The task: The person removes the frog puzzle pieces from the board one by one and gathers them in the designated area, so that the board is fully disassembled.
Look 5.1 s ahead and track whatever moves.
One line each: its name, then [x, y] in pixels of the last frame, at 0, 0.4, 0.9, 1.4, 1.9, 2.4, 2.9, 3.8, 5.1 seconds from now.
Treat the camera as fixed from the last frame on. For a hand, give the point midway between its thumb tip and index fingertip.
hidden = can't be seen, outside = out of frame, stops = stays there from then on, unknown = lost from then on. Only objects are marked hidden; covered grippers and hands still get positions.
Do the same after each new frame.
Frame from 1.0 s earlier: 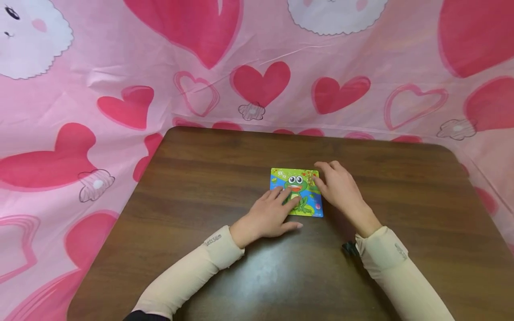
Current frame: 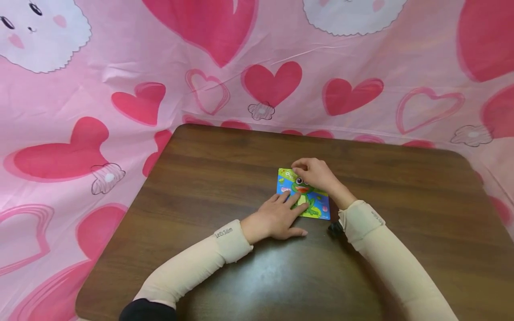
green and blue corner puzzle piece: [288, 177] [288, 177] [288, 177] [288, 177] [288, 177] [287, 176] [289, 176] [302, 170] [359, 176]
right hand: [293, 169] [292, 170] [292, 171] [293, 172] [293, 172] [294, 171] [290, 172] [304, 163] [363, 167]

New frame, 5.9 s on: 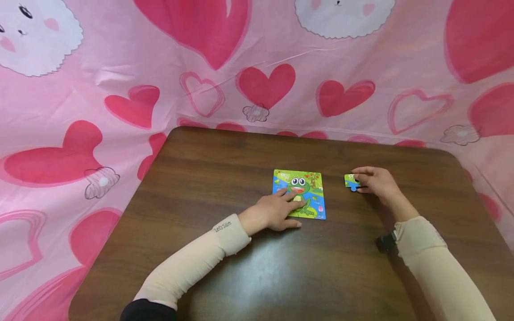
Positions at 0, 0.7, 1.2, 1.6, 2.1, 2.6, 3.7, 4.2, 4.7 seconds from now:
right hand: [356, 173] [363, 171] [362, 170] [354, 167] [329, 166] [308, 168] [301, 177] stops

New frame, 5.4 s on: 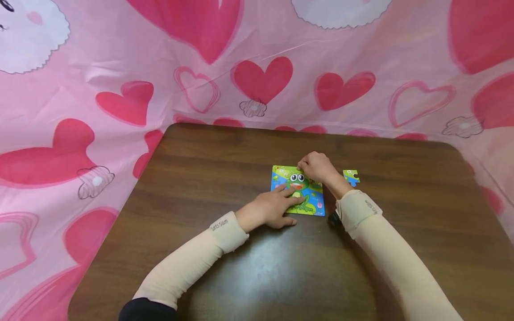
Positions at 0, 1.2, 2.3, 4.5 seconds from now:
puzzle piece with frog eyes: [297, 176] [298, 175] [319, 164] hidden
right hand: [300, 167] [298, 169] [321, 157] unknown

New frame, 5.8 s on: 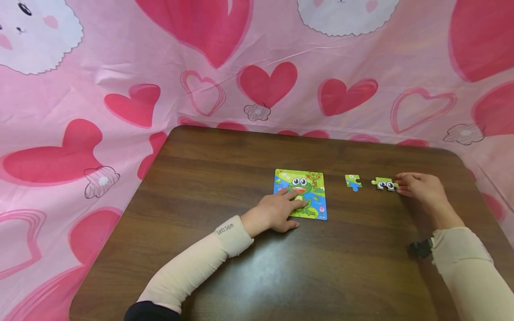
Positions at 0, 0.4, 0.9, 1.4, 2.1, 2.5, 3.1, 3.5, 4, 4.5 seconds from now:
right hand: [402, 176] [403, 176] [399, 171] [382, 164] [357, 162] [343, 165] [327, 170] [324, 171] stops

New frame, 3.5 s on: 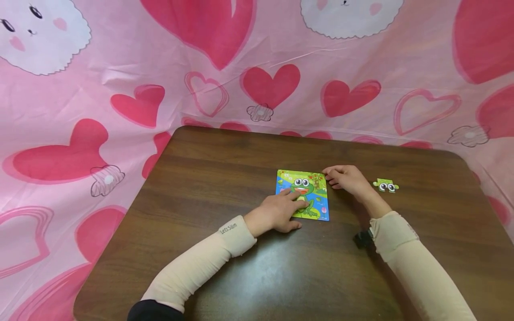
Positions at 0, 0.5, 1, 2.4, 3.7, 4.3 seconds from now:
right hand: [326, 172] [324, 174] [324, 173] [322, 174] [316, 177] [327, 168]

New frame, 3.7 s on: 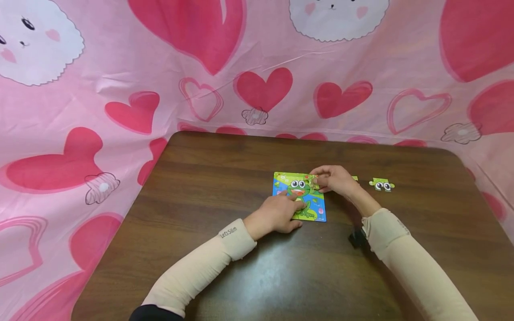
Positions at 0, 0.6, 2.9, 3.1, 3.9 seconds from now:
green and orange corner puzzle piece: [314, 181] [320, 175] hidden hidden [412, 189]
right hand: [313, 178] [323, 170] unknown

